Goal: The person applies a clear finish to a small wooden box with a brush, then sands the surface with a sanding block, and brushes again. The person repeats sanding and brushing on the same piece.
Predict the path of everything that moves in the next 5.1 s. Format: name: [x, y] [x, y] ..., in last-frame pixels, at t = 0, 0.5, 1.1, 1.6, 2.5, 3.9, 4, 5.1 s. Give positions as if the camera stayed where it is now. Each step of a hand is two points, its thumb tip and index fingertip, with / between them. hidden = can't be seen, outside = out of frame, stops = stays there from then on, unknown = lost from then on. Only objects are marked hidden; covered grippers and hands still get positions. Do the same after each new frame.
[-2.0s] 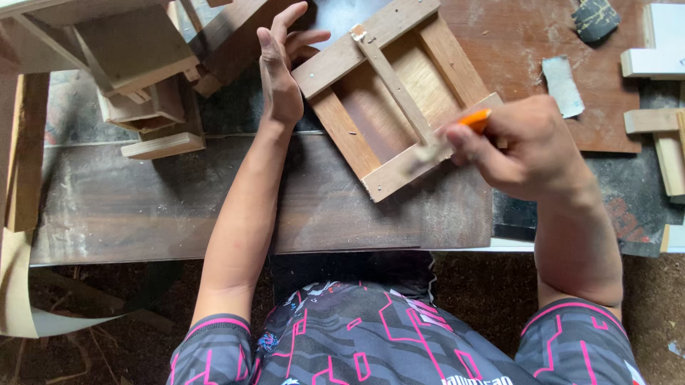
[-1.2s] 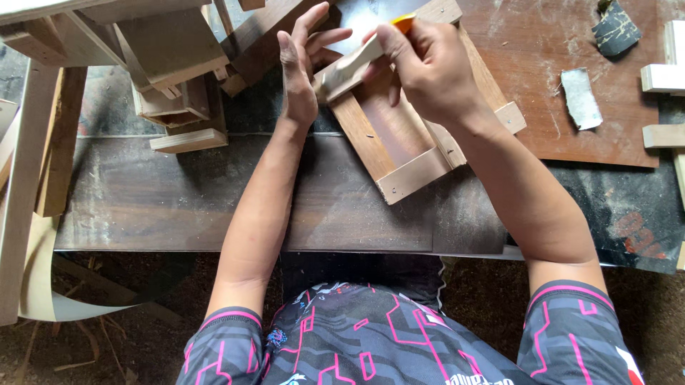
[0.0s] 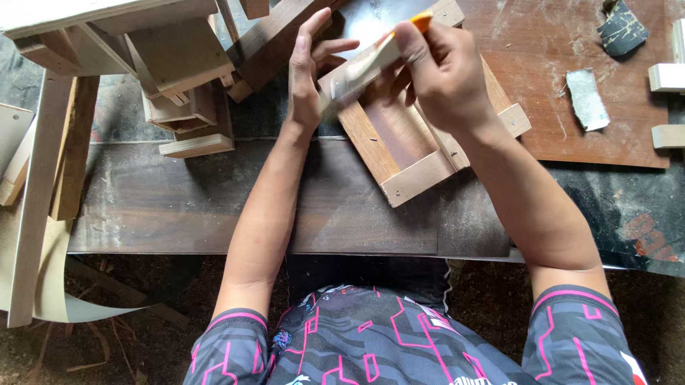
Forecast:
paintbrush with orange-tipped handle: [372, 62] [381, 28] [394, 33] [384, 96] [401, 26] [403, 41] [398, 55] [627, 76]
left hand: [303, 46]/[326, 13] [299, 50]/[329, 14] [295, 52]/[333, 14] [293, 47]/[337, 13] [307, 60]/[343, 16] [292, 64]/[324, 8] [291, 64]/[325, 8] [405, 117]/[422, 94]
right hand: [397, 30]/[375, 49] [398, 33]/[379, 18] [401, 35]/[378, 28] [384, 48]/[373, 76] [414, 22]/[396, 17] [397, 37]/[378, 46] [398, 43]/[381, 50] [583, 33]/[566, 71]

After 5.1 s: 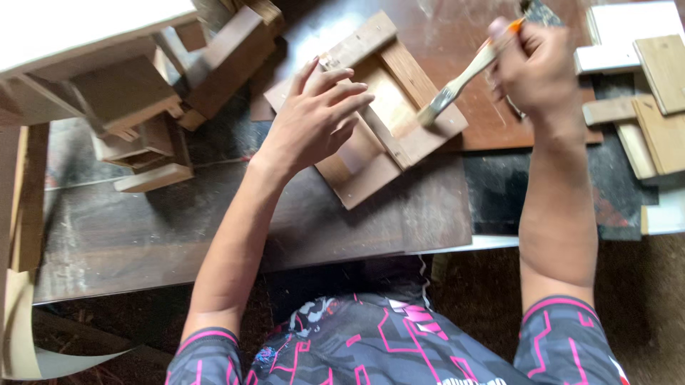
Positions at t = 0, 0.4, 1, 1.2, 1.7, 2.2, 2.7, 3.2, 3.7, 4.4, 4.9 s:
small square wooden box with slats: [366, 110] [381, 113] [352, 57] [344, 58] [343, 61] [343, 68] [376, 94] [388, 92] [392, 99] [390, 84] [384, 84]
paintbrush with orange-tipped handle: [471, 71] [574, 126] [570, 149] stops
light gray sandpaper piece: [518, 90] [518, 90] [528, 90] [526, 90] [526, 87] [526, 85] [514, 77] [533, 68] [487, 77] [403, 76] [420, 70]
left hand: [352, 122]/[363, 99] [379, 119]/[381, 93] [344, 94]/[339, 55] [342, 90]/[341, 69] [336, 86]/[331, 65] [334, 79]/[339, 60] [355, 92]/[362, 84] [323, 109]/[324, 105] [321, 121]/[328, 131] [331, 96]/[345, 100] [331, 97]/[341, 98]
right hand: [496, 28]/[489, 63] [591, 83]/[605, 101] [505, 100]/[514, 79] [516, 96]/[519, 85] [523, 93]/[522, 84] [524, 93]/[522, 86] [521, 87]/[520, 83] [532, 80]/[532, 76] [495, 93]/[498, 84] [374, 126]/[384, 79] [396, 110]/[407, 66]

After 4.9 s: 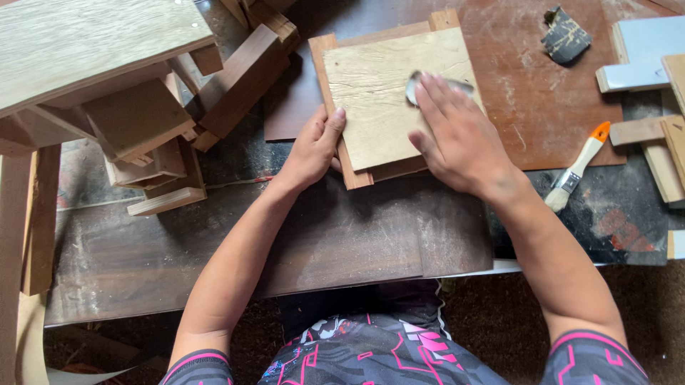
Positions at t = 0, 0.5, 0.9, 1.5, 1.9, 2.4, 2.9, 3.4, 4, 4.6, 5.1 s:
small square wooden box with slats: [396, 99] [397, 114] [390, 118] [395, 111] [405, 128] [405, 130] [403, 128] [400, 127] [390, 111] [389, 112] [388, 118]
light gray sandpaper piece: [437, 90] [406, 128] [392, 91] [356, 133] [352, 118] [342, 126] [348, 94] [354, 79] [356, 76] [332, 114] [335, 116]
left hand: [340, 112]/[350, 112] [323, 105]/[345, 106] [312, 112]/[336, 87] [351, 165]/[316, 95] [345, 160]/[323, 102] [347, 162]/[325, 105] [345, 161]/[326, 106] [340, 156]/[320, 105] [342, 150]/[315, 100] [339, 148]/[314, 95] [336, 153]/[315, 95]
right hand: [409, 127]/[420, 80] [403, 175]/[390, 133] [402, 134]/[373, 105] [387, 147]/[353, 111] [372, 128]/[338, 109] [359, 122]/[342, 117] [357, 139]/[345, 90] [348, 141]/[341, 89] [351, 139]/[345, 83] [346, 141]/[339, 95] [336, 148]/[331, 80]

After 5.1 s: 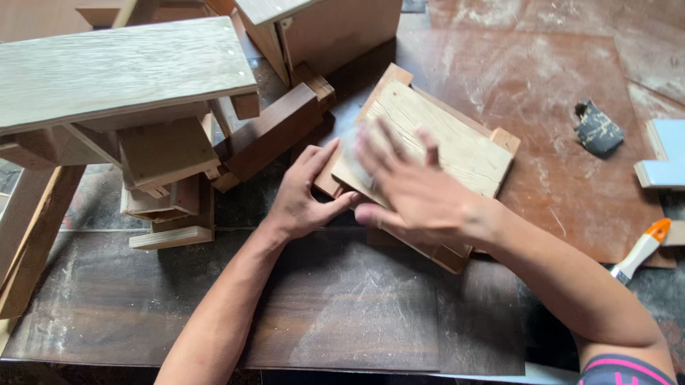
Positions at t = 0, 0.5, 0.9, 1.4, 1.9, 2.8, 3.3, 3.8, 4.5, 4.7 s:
light gray sandpaper piece: [361, 158] [381, 128] [386, 125] [365, 147] [363, 145] [351, 186] [356, 184] [358, 175] [364, 152] [351, 182]
left hand: [356, 199]/[341, 136] [347, 197]/[341, 140] [350, 199]/[345, 139] [346, 196]/[341, 139] [347, 198]/[344, 140] [355, 205]/[349, 145] [349, 205]/[347, 142] [351, 206]/[347, 141] [351, 200]/[346, 145] [354, 207]/[349, 148]
right hand: [359, 192]/[360, 122] [364, 189]/[373, 123] [371, 175]/[375, 107] [361, 202]/[356, 140] [360, 210]/[354, 142] [355, 233]/[347, 162] [360, 231]/[350, 157] [357, 234]/[358, 149] [370, 215]/[362, 157] [366, 221]/[359, 158]

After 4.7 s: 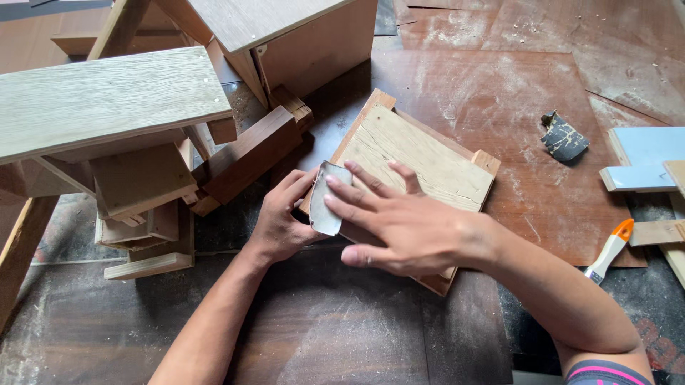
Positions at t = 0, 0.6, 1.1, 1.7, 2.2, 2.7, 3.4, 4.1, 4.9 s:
light gray sandpaper piece: [329, 198] [344, 159] [344, 155] [351, 145] [355, 150] [347, 182] [370, 155] [351, 188] [354, 181]
right hand: [344, 237]/[336, 174] [347, 228]/[342, 166] [343, 228]/[340, 167] [354, 188]/[351, 166] [359, 176]/[349, 171] [344, 218]/[352, 205] [351, 180]/[370, 185] [353, 197]/[366, 196] [350, 197]/[364, 195]

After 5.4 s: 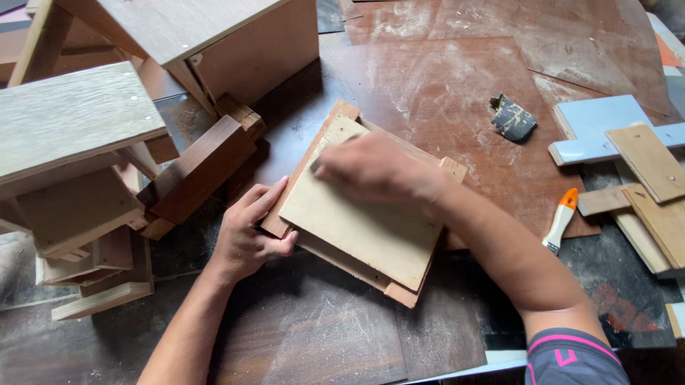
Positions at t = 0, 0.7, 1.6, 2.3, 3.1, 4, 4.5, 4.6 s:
light gray sandpaper piece: [323, 161] [303, 203] [319, 179] [325, 168] [327, 154] [322, 159] [304, 196] [307, 194]
right hand: [315, 171]/[322, 185] [298, 207]/[314, 214] [317, 201]/[322, 199] [322, 180]/[338, 183] [323, 171]/[337, 174] [315, 179]/[326, 181] [308, 207]/[312, 207] [305, 211]/[314, 208]

